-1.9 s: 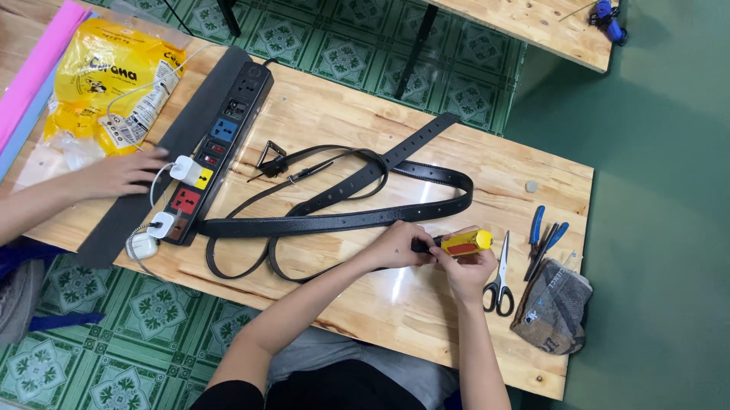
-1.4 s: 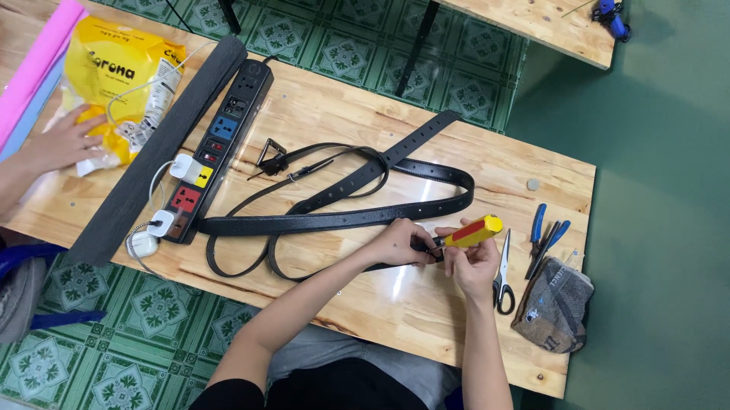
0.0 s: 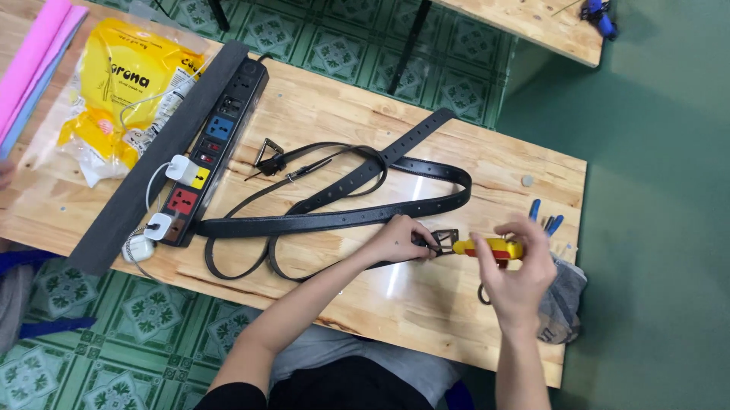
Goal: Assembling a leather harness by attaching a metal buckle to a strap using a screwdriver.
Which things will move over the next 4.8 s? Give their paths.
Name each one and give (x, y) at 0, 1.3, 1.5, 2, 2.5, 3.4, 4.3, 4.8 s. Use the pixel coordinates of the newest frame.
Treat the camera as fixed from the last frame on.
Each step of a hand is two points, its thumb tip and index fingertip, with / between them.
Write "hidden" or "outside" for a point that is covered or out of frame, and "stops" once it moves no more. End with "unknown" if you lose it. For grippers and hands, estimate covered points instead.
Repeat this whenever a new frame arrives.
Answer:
yellow and red screwdriver: (479, 248) (463, 246) (453, 243) (462, 230) (457, 234) (449, 233) (457, 227) (456, 211)
right hand: (478, 230)/(504, 224) (450, 241)/(479, 187) (457, 233)/(467, 213) (447, 234)/(462, 180) (457, 243)/(440, 208) (433, 237)/(447, 195) (441, 234)/(450, 173) (446, 211)/(450, 179)

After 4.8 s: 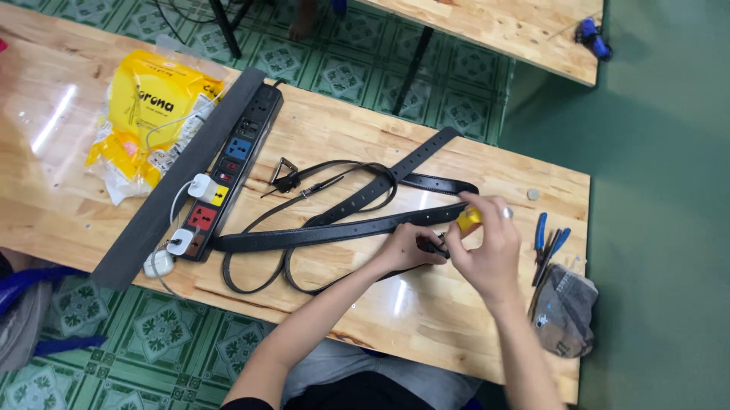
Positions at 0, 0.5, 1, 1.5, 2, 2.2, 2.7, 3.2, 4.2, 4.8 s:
yellow and red screwdriver: (467, 222) (453, 212) (502, 254) (501, 240) (502, 235) (499, 237) (476, 248) (475, 247) (465, 240) (475, 247)
wide black leather belt with metal buckle: (431, 245) (428, 247) (436, 251) (439, 256) (442, 259) (442, 256) (441, 250) (440, 250) stops
left hand: (444, 263)/(443, 247) (436, 262)/(442, 253) (439, 258)/(445, 254) (438, 261)/(444, 255) (429, 264)/(438, 263) (434, 264)/(440, 259) stops
right hand: (456, 223)/(460, 192) (434, 243)/(437, 239) (447, 247)/(453, 248) (448, 249)/(453, 249) (451, 249)/(456, 253) (448, 249)/(455, 250) (439, 249)/(447, 249) (435, 248)/(443, 248) (440, 250)/(438, 245) (441, 249)/(446, 243)

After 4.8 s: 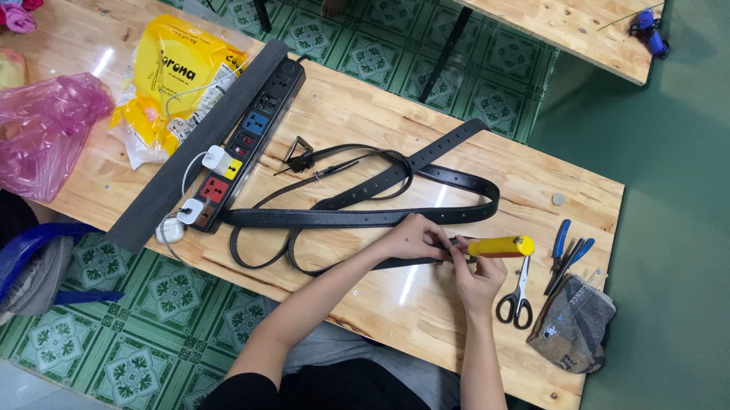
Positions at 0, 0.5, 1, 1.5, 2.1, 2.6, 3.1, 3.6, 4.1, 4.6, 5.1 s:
yellow and red screwdriver: (490, 247) (485, 246) (496, 238) (488, 246) (488, 241) (487, 237) (509, 241) (487, 254) stops
left hand: (446, 261)/(450, 251) (446, 259)/(452, 248) (445, 259)/(452, 248) (445, 260)/(450, 249) (445, 261)/(450, 250) (446, 260)/(451, 249) (449, 255)/(451, 251) (442, 250)/(440, 244) (447, 246)/(443, 242) (450, 248)/(447, 244) (449, 253)/(447, 247)
right hand: (454, 245)/(459, 240) (452, 246)/(455, 236) (457, 246)/(468, 235) (453, 248)/(463, 241) (453, 248)/(459, 242) (455, 248)/(466, 242) (501, 268)/(505, 270) (476, 283)/(481, 279) (429, 403)/(440, 387) outside outside/(417, 405)

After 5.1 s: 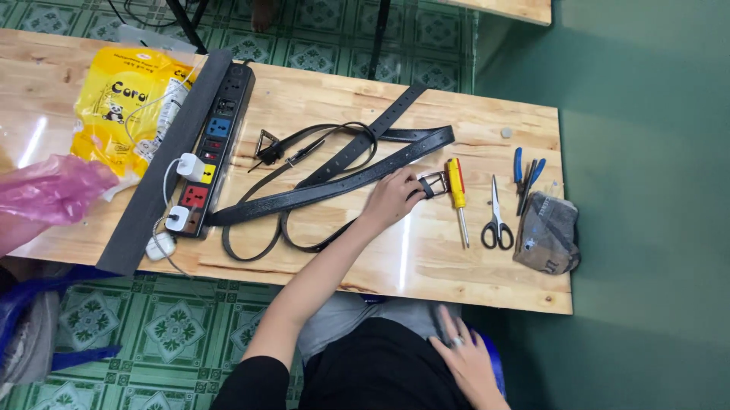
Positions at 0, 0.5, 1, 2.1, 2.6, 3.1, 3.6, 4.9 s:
black smartphone: hidden hidden (414, 309) (315, 305) (232, 349) (230, 290) (234, 286) (236, 296)
left hand: (424, 193)/(421, 189) (426, 194)/(420, 191) (388, 253)/(410, 260) (284, 344)/(304, 294) (206, 340)/(230, 322) (212, 285)/(226, 275) (209, 284)/(225, 272) (205, 301)/(229, 283)
right hand: (448, 355)/(434, 340) (459, 364)/(457, 356) (420, 346)/(424, 294) (345, 311)/(324, 285) (375, 272)/(360, 278) (388, 271)/(374, 274) stops

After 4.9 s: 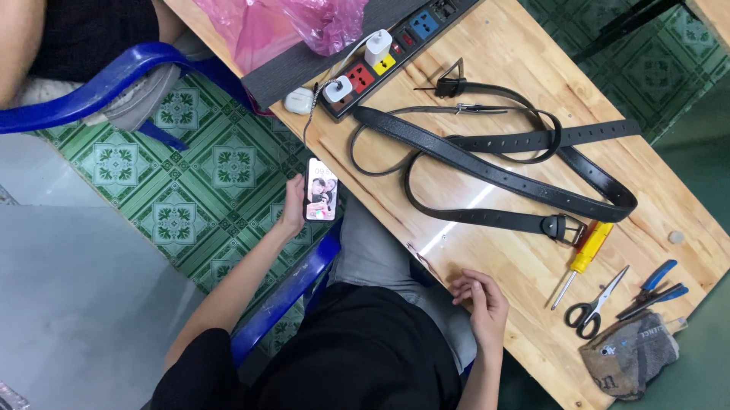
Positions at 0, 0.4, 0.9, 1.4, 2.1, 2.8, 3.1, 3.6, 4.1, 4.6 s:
left hand: (298, 176)/(322, 174) (294, 173)/(323, 176) (297, 170)/(319, 168) (306, 170)/(319, 174) (311, 168)/(319, 173) (306, 168)/(317, 168) (306, 164)/(316, 165) (307, 165)/(315, 168) (307, 162)/(316, 167) (310, 159)/(328, 165)

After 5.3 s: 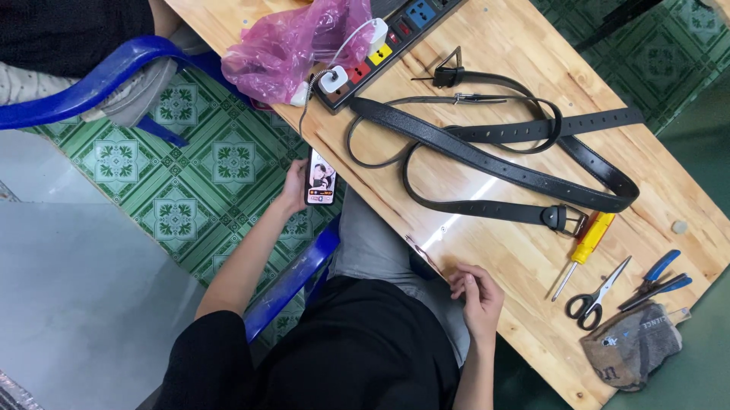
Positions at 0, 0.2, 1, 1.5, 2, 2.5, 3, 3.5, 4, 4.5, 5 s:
black smartphone: (322, 179) (320, 179) (308, 177) (307, 184) (308, 185) (310, 183) (319, 176) hidden hidden hidden hidden
left hand: (306, 160)/(324, 168) (305, 160)/(325, 167) (295, 165)/(309, 160) (283, 181)/(279, 174) (280, 179)/(281, 177) (275, 177)/(288, 170) (313, 161)/(317, 155) (319, 132)/(321, 128) (315, 156)/(315, 152) (300, 188)/(297, 182) (392, 258)/(384, 270)
right hand: (467, 274)/(458, 268) (465, 274)/(455, 268) (292, 215)/(327, 175) (300, 221)/(325, 170) (307, 222)/(329, 169) (300, 217)/(328, 168) (326, 247)/(325, 217) (404, 299)/(407, 294) (414, 292)/(418, 284) (463, 319)/(444, 310) outside

